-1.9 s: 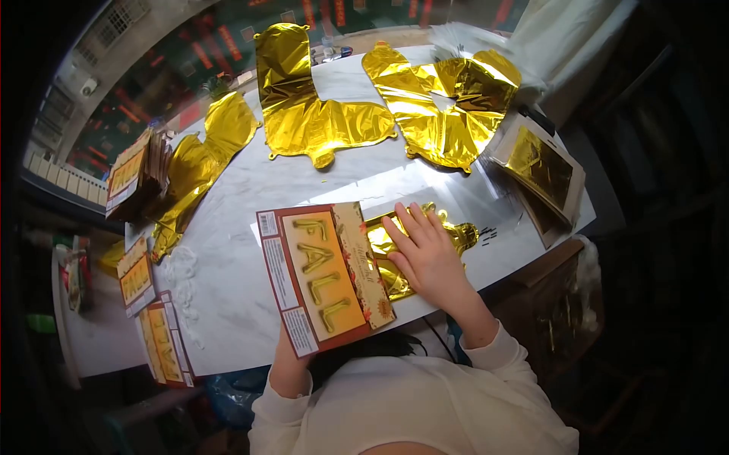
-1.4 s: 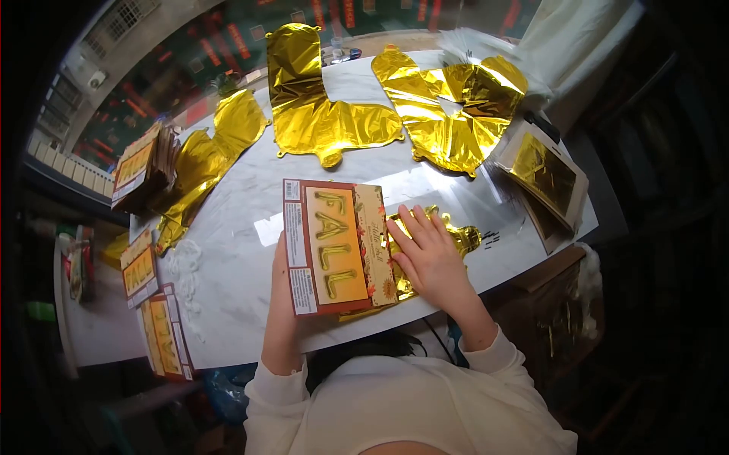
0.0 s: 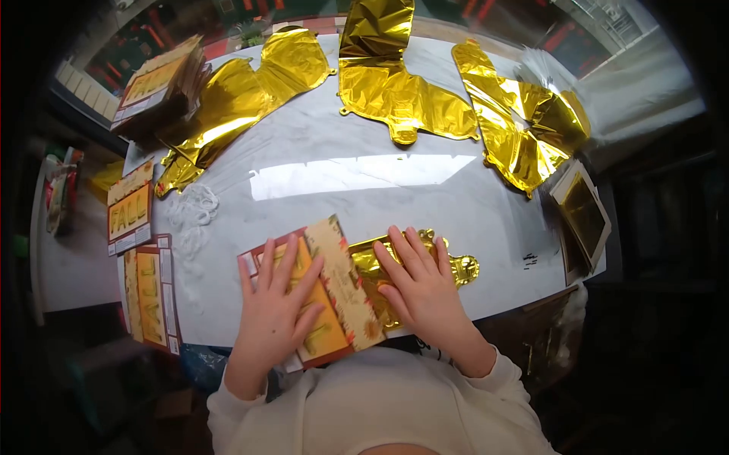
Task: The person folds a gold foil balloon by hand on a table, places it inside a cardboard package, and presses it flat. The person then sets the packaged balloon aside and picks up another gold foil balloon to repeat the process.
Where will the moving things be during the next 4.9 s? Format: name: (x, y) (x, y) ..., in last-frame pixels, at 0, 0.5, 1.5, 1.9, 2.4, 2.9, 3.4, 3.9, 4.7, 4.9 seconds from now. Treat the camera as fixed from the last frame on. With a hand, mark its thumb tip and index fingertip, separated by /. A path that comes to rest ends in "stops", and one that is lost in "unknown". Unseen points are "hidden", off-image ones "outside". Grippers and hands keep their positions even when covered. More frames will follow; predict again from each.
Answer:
FALL printed cardboard card: (312, 292) (298, 300) (323, 296) (336, 298) (337, 299) (338, 296) (337, 298) (335, 302) stops
folded gold foil balloon: (399, 276) (373, 278) (403, 281) (410, 284) (412, 279) (417, 277) (390, 284) (365, 297) (359, 297) (352, 297)
left hand: (315, 306)/(317, 260) (300, 318)/(296, 275) (335, 310)/(348, 271) (372, 315)/(365, 257) (374, 313)/(366, 258) (375, 311)/(368, 256) (371, 309)/(359, 254) (346, 313)/(345, 296) (352, 312)/(346, 260) (346, 310)/(319, 254)
right hand: (384, 287)/(380, 246) (390, 252)/(389, 232) (385, 247)/(388, 238) (388, 245)/(393, 229) (402, 244)/(411, 231) (396, 246)/(405, 239) (354, 260)/(370, 257) (352, 222)/(363, 255) (368, 292)/(357, 247) (365, 293)/(357, 247)

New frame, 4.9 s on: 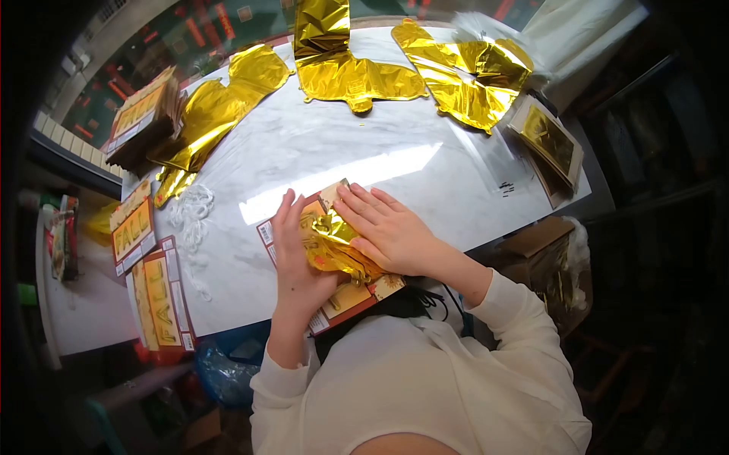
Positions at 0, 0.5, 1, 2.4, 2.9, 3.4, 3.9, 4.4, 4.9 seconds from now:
FALL printed cardboard card: (330, 256) (329, 255) (288, 358) (278, 197) stops
folded gold foil balloon: (342, 242) (344, 250) (337, 252) (347, 259) (366, 281) (369, 270) (367, 265) (371, 264) (379, 265)
left hand: (340, 257)/(303, 199) (332, 314)/(308, 261) (286, 387)/(262, 341) (345, 298)/(360, 274) (322, 294)/(333, 274) (321, 262)/(324, 239) (313, 250)/(327, 243) (296, 250)/(324, 247) (306, 250)/(332, 256)
right hand: (355, 242)/(338, 200) (354, 242)/(338, 201) (354, 241)/(339, 202) (376, 241)/(357, 207) (411, 260)/(402, 252) (397, 232)/(384, 228) (396, 235)/(385, 231) (401, 232)/(390, 229) (402, 237)/(391, 225)

